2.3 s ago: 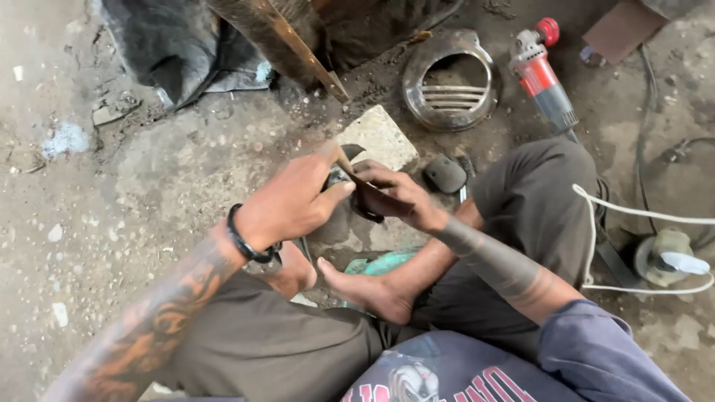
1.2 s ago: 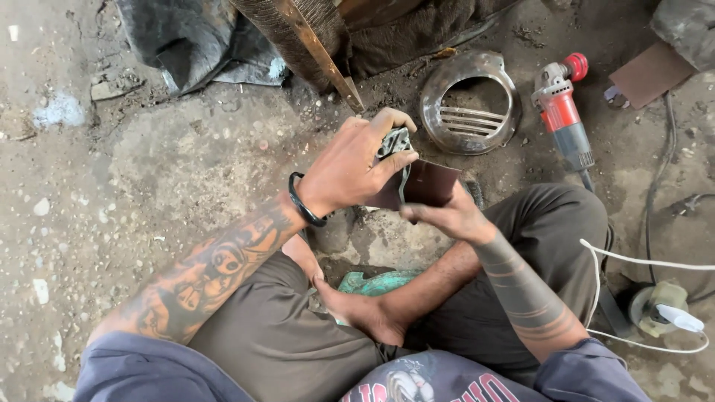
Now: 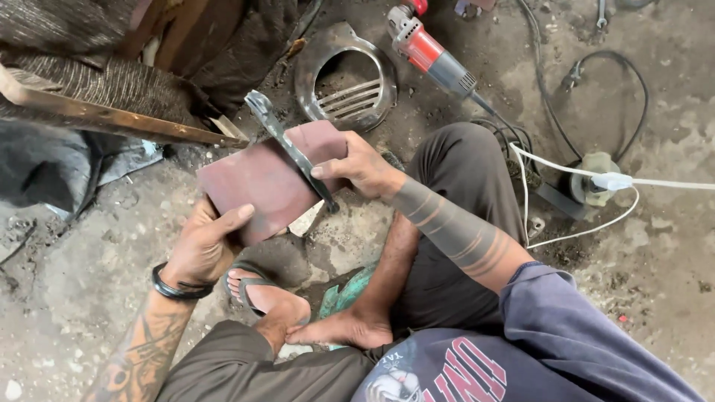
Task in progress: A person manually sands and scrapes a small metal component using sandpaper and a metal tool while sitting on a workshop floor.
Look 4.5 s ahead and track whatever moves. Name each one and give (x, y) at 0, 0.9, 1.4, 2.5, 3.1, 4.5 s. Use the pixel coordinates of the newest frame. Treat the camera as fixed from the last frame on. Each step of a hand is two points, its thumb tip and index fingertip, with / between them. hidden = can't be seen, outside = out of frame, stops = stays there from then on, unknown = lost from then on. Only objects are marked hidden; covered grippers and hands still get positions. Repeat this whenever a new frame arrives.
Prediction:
reddish-brown sandpaper sheet: (268, 181) (290, 139) (290, 165) (286, 191) (300, 199) (301, 228)
curved metal lever: (290, 148) (291, 107) (305, 153) (292, 183) (306, 243) (318, 176)
left hand: (253, 202)/(250, 189) (265, 172)/(281, 176) (287, 187)/(282, 179) (274, 199)/(276, 183) (290, 188)/(297, 186) (296, 225)/(294, 207)
right hand: (304, 172)/(308, 163) (302, 138)/(320, 139) (300, 152)/(307, 137) (287, 185)/(295, 160) (306, 203)/(287, 133) (318, 143)/(313, 137)

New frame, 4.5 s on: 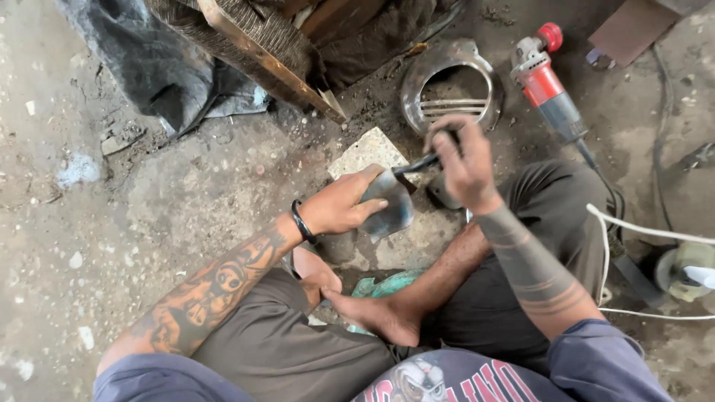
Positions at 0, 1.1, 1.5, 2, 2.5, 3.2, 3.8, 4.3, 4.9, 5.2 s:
reddish-brown sandpaper sheet: (388, 205) (383, 212) (396, 213) (397, 218) (389, 200) (378, 218) (375, 199) (382, 209) (377, 201) (339, 154)
curved metal lever: (421, 164) (410, 173) (428, 165) (414, 183) (425, 165) (400, 193) (414, 179) (408, 193) (418, 184) (442, 119)
left hand: (386, 201)/(387, 185) (377, 201)/(382, 189) (389, 207)/(388, 195) (385, 206)/(395, 194) (375, 191)/(373, 183) (359, 211)/(374, 200) (357, 188)/(380, 162) (361, 196)/(389, 176) (371, 195)/(385, 178) (328, 164)/(332, 130)
right hand: (434, 134)/(431, 128) (432, 145)/(430, 142) (465, 126)/(461, 124) (427, 156)/(426, 158) (470, 131)/(466, 141) (430, 165)/(441, 170) (452, 162)/(472, 165) (420, 170)/(439, 173) (431, 155)/(450, 146) (501, 113)/(494, 101)

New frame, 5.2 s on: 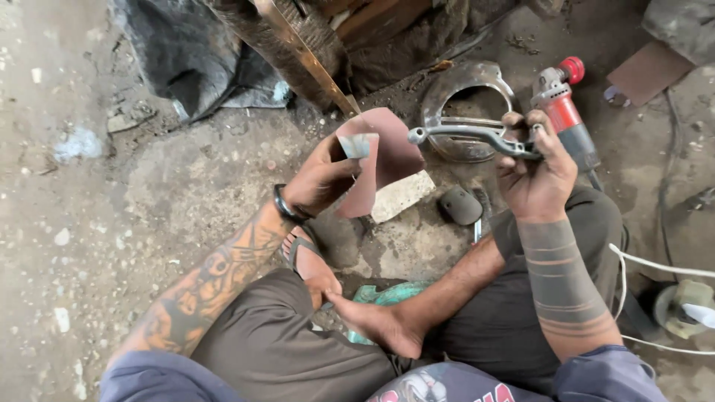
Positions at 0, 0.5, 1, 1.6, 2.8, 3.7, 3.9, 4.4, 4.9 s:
reddish-brown sandpaper sheet: (378, 156) (365, 157) (364, 171) (365, 172) (368, 159) (365, 167) (357, 152) (369, 171) (366, 172)
curved metal lever: (478, 134) (405, 156) (409, 155) (410, 158) (437, 129) (392, 162) (381, 176) (407, 149) (397, 163)
left hand: (366, 165)/(373, 131) (352, 164)/(359, 133) (353, 172)/(363, 136) (336, 180)/(348, 149) (342, 178)/(356, 144) (339, 174)/(348, 160) (337, 176)/(336, 156) (343, 178)/(346, 176) (345, 182)/(347, 184)
right hand: (539, 135)/(532, 123) (419, 203)/(437, 157) (434, 183)/(420, 155) (429, 187)/(421, 155) (446, 165)/(445, 130) (425, 183)/(404, 162) (418, 187)/(397, 173) (438, 168)/(417, 151) (418, 173)/(406, 165)

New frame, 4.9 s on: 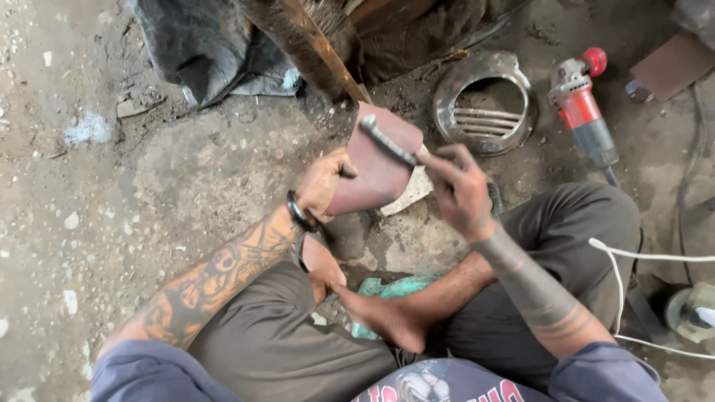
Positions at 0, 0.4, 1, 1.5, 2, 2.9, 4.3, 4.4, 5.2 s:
reddish-brown sandpaper sheet: (374, 163) (372, 151) (399, 162) (404, 159) stops
curved metal lever: (407, 155) (493, 97) (430, 146) (408, 179) (428, 197) (431, 198) (411, 183) (413, 193) (416, 187)
left hand: (352, 173)/(355, 175) (364, 164)/(367, 130) (387, 166)/(372, 160) (402, 181)/(389, 142) (402, 177)/(385, 142) (405, 184)/(386, 143) (397, 177)/(388, 142) stops
right hand: (428, 166)/(416, 157) (502, 125)/(498, 107) (442, 156)/(440, 146) (422, 187)/(421, 183) (441, 211)/(438, 205) (450, 213)/(443, 191) (421, 209)/(412, 190) (420, 218)/(414, 201) (421, 211)/(415, 194)

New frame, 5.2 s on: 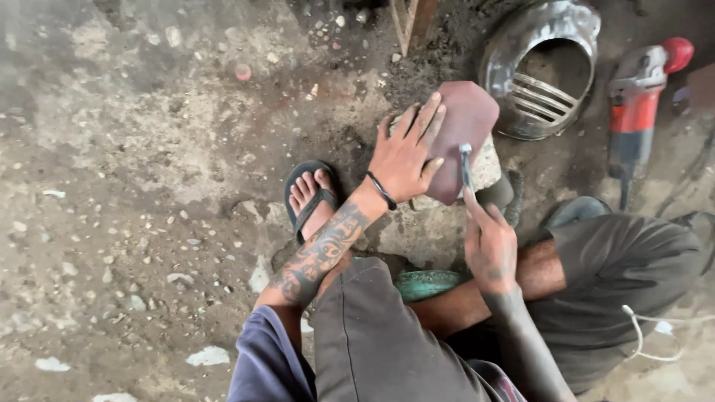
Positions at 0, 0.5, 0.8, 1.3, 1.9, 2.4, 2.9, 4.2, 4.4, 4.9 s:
reddish-brown sandpaper sheet: (459, 136) (453, 135) (457, 137) (453, 136) (457, 136) (457, 136) (455, 137) (452, 149) (447, 160) (439, 150)
curved metal lever: (467, 182) (469, 145) (465, 172) (472, 141) (464, 185) (459, 167) (497, 145) (631, 156) (637, 155) (609, 156)
left hand: (441, 160)/(443, 107) (436, 161)/(439, 108) (439, 161)/(441, 108) (435, 161)/(439, 107) (438, 156)/(441, 107) (436, 160)/(439, 107) (436, 164)/(440, 107) (471, 193)/(467, 144) (449, 193)/(470, 159) (453, 163)/(467, 133)
right hand: (469, 215)/(463, 191) (472, 178)/(473, 149) (468, 208)/(461, 183) (475, 174)/(473, 148) (470, 218)/(462, 195) (463, 197)/(456, 172) (501, 177)/(499, 159) (641, 166)/(633, 137) (625, 171)/(633, 145) (598, 170)/(605, 150)

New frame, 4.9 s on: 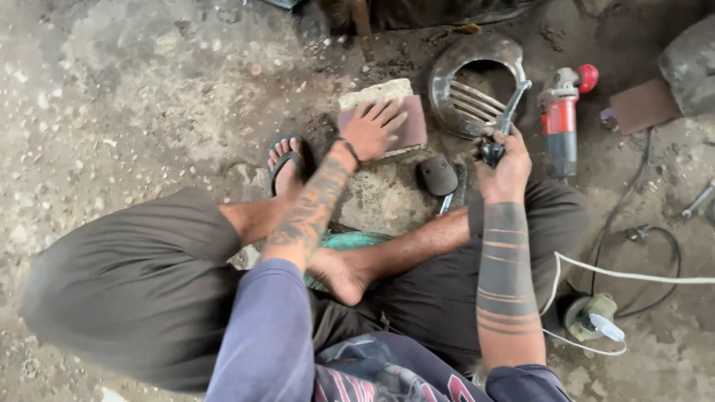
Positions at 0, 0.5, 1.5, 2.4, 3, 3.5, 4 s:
curved metal lever: (505, 123) (405, 145) (446, 129) (400, 150) (394, 132) (420, 132) (450, 203)
left hand: (398, 137)/(408, 112) (388, 121)/(383, 91) (378, 119)/(377, 87) (378, 118)/(377, 86) (379, 118)/(378, 86) (385, 116)/(383, 89) (379, 135)/(361, 118)
right hand: (496, 133)/(503, 120) (408, 155)/(408, 161) (449, 145)/(442, 147) (403, 188)/(405, 152) (397, 173)/(398, 133) (426, 136)/(417, 119) (464, 219)/(448, 187)

